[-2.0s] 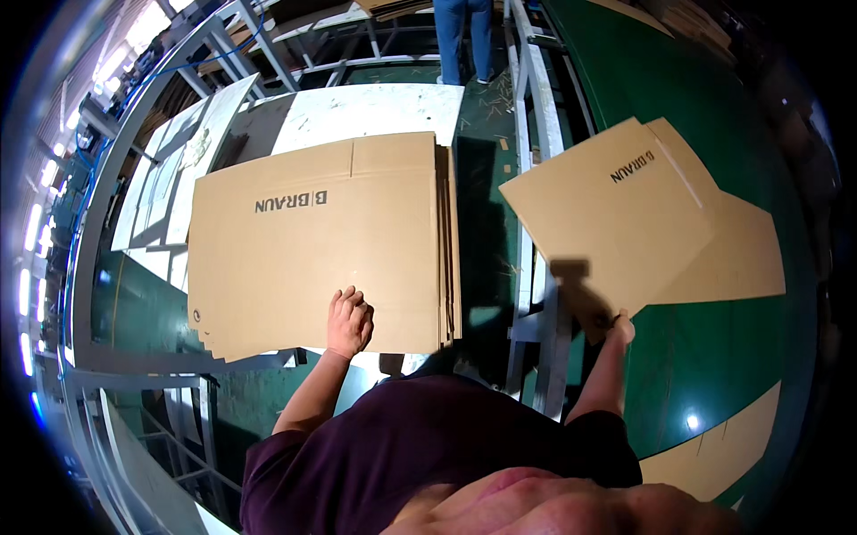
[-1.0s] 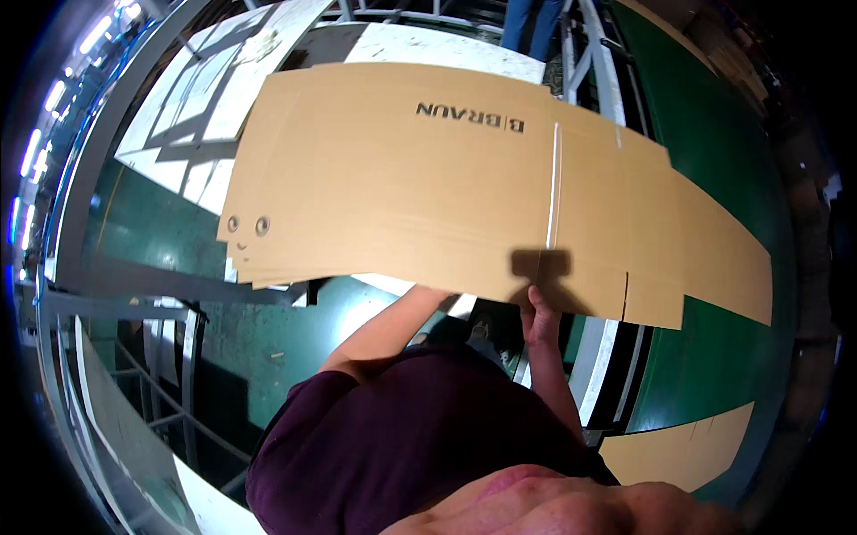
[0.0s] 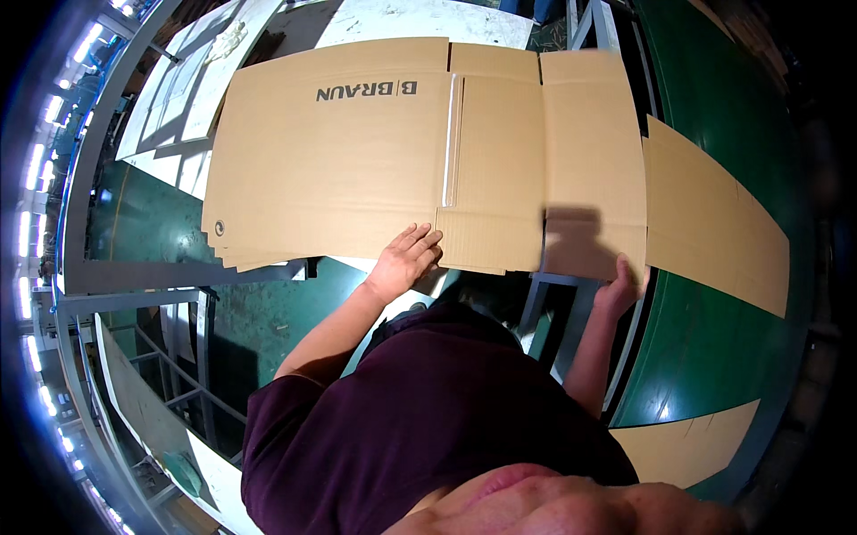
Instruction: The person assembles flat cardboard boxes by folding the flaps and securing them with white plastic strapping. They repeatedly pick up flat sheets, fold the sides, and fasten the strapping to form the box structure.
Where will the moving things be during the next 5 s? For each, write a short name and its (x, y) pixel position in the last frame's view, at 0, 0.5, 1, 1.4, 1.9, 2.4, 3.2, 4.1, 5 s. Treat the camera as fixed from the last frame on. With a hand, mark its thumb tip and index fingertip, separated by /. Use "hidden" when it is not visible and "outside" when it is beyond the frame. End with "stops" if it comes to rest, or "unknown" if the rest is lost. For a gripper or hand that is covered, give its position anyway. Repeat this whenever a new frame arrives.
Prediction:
flat B|BRAUN cardboard box blank: (422, 160) (383, 146) (381, 148) (355, 153) (373, 141) (376, 159) (387, 193) (383, 176) (374, 173)
left hand: (433, 264)/(437, 251) (439, 266)/(435, 252) (418, 241)/(418, 203) (207, 162)/(195, 158) (49, 341)/(49, 338) (243, 141)/(235, 147) (216, 144)/(213, 170) (366, 139)/(362, 114) (413, 270)/(422, 245)
right hand: (625, 255)/(632, 250) (450, 256)/(448, 237) (506, 159)/(535, 143) (536, 149)/(555, 133) (527, 137)/(548, 122) (533, 149)/(553, 134) (517, 129)/(544, 138) (507, 124)/(546, 129) (502, 126)/(546, 112)

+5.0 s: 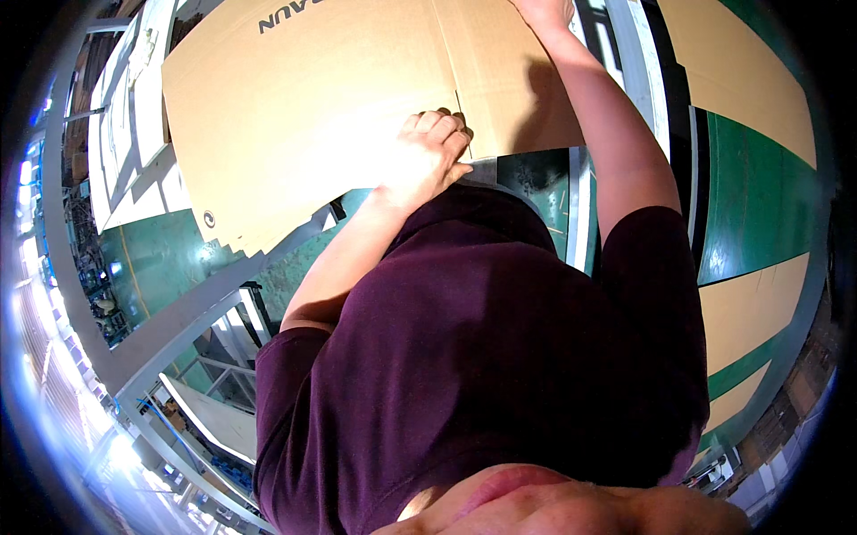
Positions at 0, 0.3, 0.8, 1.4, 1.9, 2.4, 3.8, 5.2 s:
flat B|BRAUN cardboard box blank: (368, 87) (366, 76) (334, 74) (326, 74) (326, 74) (326, 74) hidden hidden
flat B|BRAUN cardboard box blank: hidden hidden hidden hidden hidden hidden (772, 201) (467, 55)
left hand: (468, 169)/(469, 137) (472, 165)/(478, 139) (448, 142)/(440, 132) (53, 245)/(54, 257) (53, 258)/(54, 261) unknown
right hand: outside outside (448, 29)/outside (497, 26)/outside (509, 36)/(521, 7) (475, 31)/(493, 3) (714, 269)/(725, 252) (517, 161)/(522, 131)

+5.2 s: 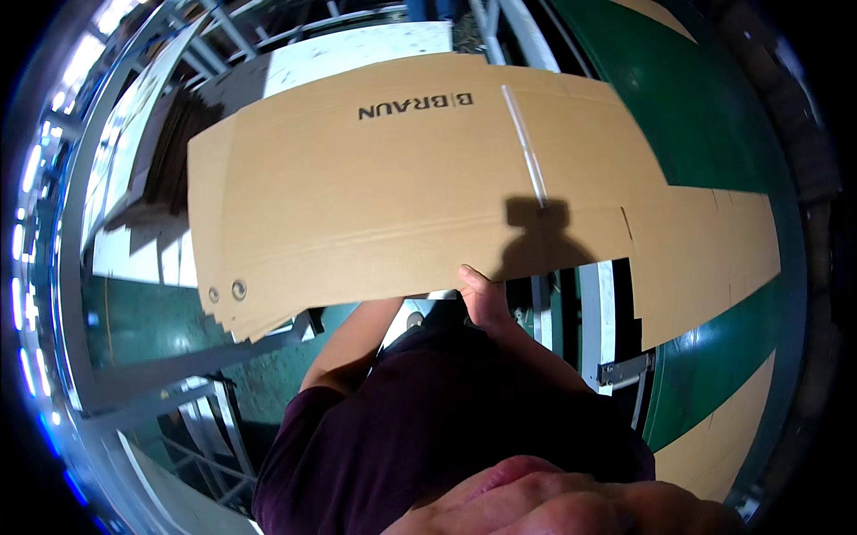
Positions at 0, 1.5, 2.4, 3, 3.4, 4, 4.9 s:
flat B|BRAUN cardboard box blank: (428, 181) (394, 206) (338, 194) (316, 158) (315, 170) (424, 168) (424, 168)
flat B|BRAUN cardboard box blank: hidden hidden (683, 169) (683, 169) (683, 169) (657, 179) (656, 128)
left hand: (433, 253)/(430, 232) (436, 272)/(437, 261) (445, 278)/(442, 259) (462, 290)/(462, 270) (455, 286)/(451, 269) (429, 280)/(427, 258) (419, 279)/(418, 257)
right hand: (464, 266)/(469, 241) (582, 206)/(593, 188) (507, 169)/(514, 158) (510, 106)/(520, 125) (505, 117)/(514, 128) (613, 228)/(636, 218) (804, 182)/(817, 182)

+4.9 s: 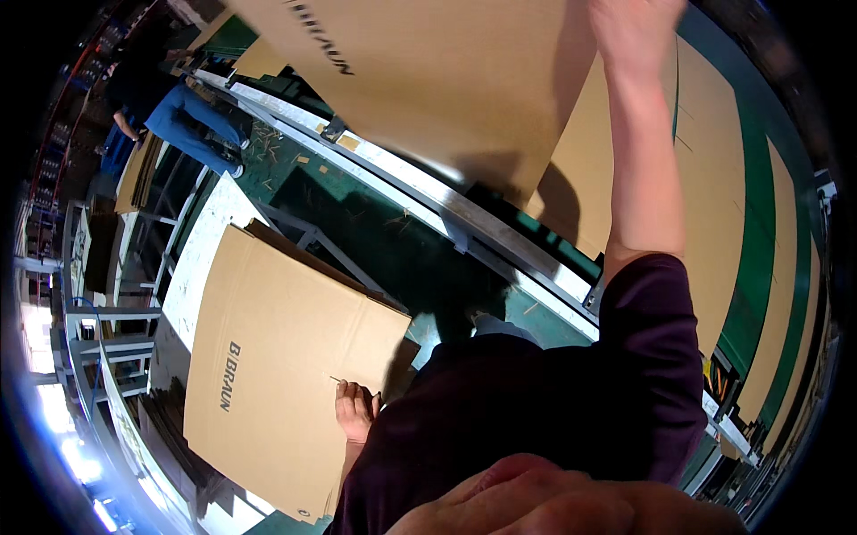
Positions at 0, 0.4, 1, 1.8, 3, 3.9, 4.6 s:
flat B|BRAUN cardboard box blank: (428, 67) (473, 110) (337, 236) (295, 353) (289, 374) (290, 361) (286, 367)
flat B|BRAUN cardboard box blank: hidden hidden hidden (723, 327) (723, 327) (723, 327) (444, 69)
left hand: (376, 396)/(358, 386) (377, 396)/(361, 386) (387, 395)/(378, 381) (402, 421)/(398, 414) (388, 386)/(376, 383) (384, 388)/(361, 378) (382, 401)/(363, 386)
right hand: outside (487, 199)/(507, 198) (372, 397)/(352, 383) (379, 402)/(381, 410) (374, 381)/(351, 376) (403, 341)/(369, 339) (473, 159)/(460, 139)

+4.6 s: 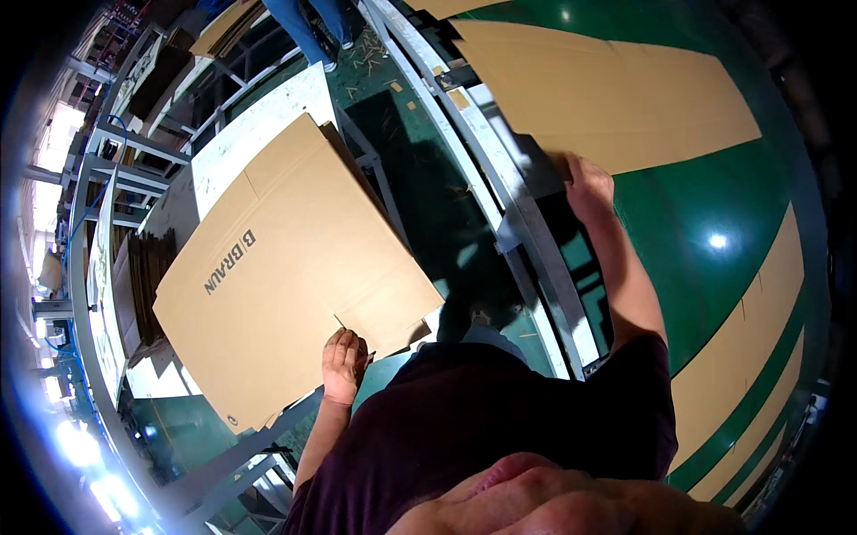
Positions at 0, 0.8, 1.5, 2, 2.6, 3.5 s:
flat B|BRAUN cardboard box blank: (609, 96) (597, 135) (289, 328) (278, 312) (279, 309) (275, 306)
left hand: (366, 357)/(357, 336) (370, 354)/(358, 337) (378, 340)/(369, 324) (378, 402)/(373, 389) (352, 371)/(339, 355) (359, 364)/(339, 342)
right hand: (570, 182)/(570, 158) (588, 198)/(582, 192) (445, 335)/(437, 310) (426, 332)/(425, 335) (445, 276)/(454, 237) (362, 359)/(331, 346)

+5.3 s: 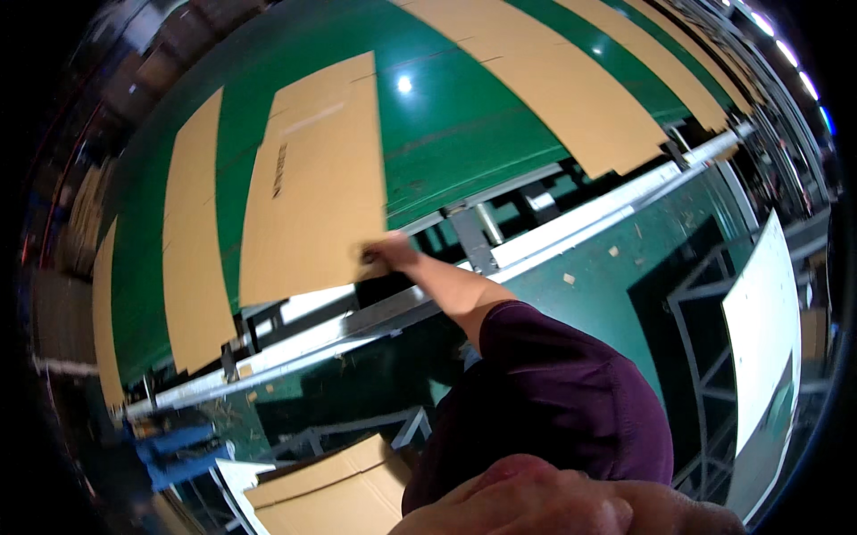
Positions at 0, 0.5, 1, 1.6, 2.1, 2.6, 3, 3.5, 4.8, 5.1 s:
flat B|BRAUN cardboard box blank: (315, 181) (273, 368) (348, 494) outside outside outside outside outside outside outside
flat B|BRAUN cardboard box blank: (194, 234) (194, 234) (194, 234) (194, 234) (194, 234) (194, 234) (194, 234) (194, 234) (189, 281) (195, 269)
left hand: (415, 480)/(401, 484) (421, 482)/(409, 488) (455, 495)/(444, 505) (482, 494)/(464, 501) (450, 498)/(435, 505) (443, 489)/(433, 497) (443, 494)/(428, 507) (437, 486)/(426, 490) (462, 502)/(436, 509) (444, 508)/(425, 515)
right hand: (363, 253)/(364, 249) (400, 506)/(383, 504) (401, 439)/(386, 433) (463, 491)/(468, 488) (330, 391)/(310, 383) (419, 484)/(411, 493) (410, 479)/(393, 488) (264, 477)/(277, 468) (243, 315)/(230, 312) (229, 309)/(224, 307)

